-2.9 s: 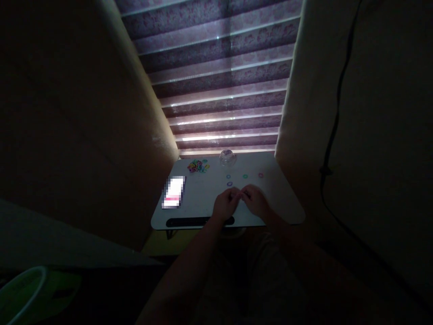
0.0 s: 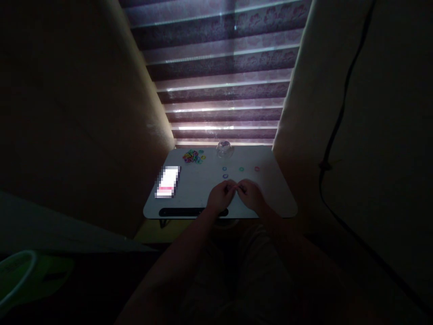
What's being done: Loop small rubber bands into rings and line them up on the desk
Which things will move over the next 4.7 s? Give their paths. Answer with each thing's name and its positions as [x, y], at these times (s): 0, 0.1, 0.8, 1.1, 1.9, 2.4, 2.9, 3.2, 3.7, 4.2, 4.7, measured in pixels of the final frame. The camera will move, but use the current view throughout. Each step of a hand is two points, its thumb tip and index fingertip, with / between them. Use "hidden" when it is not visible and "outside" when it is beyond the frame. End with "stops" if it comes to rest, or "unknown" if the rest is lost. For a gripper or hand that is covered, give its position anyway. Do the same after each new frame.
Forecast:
right hand: [237, 187]/[239, 192] [236, 188]/[239, 192] [237, 189]/[237, 191] [236, 189]/[237, 190] [236, 189]/[239, 192] [237, 189]/[238, 189] [236, 189]/[237, 191] [237, 189]/[237, 190] [236, 190]/[237, 192] [236, 190]/[237, 192] [236, 190]/[235, 183]

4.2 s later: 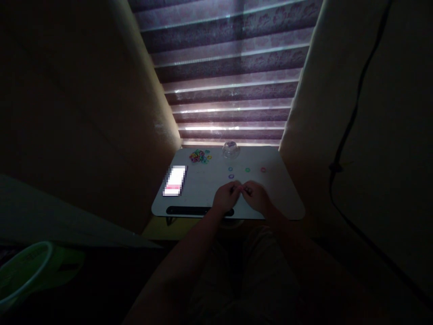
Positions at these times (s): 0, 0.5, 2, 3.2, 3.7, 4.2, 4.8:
right hand: [242, 190]/[243, 192] [242, 190]/[241, 183] [244, 187]/[245, 193] stops

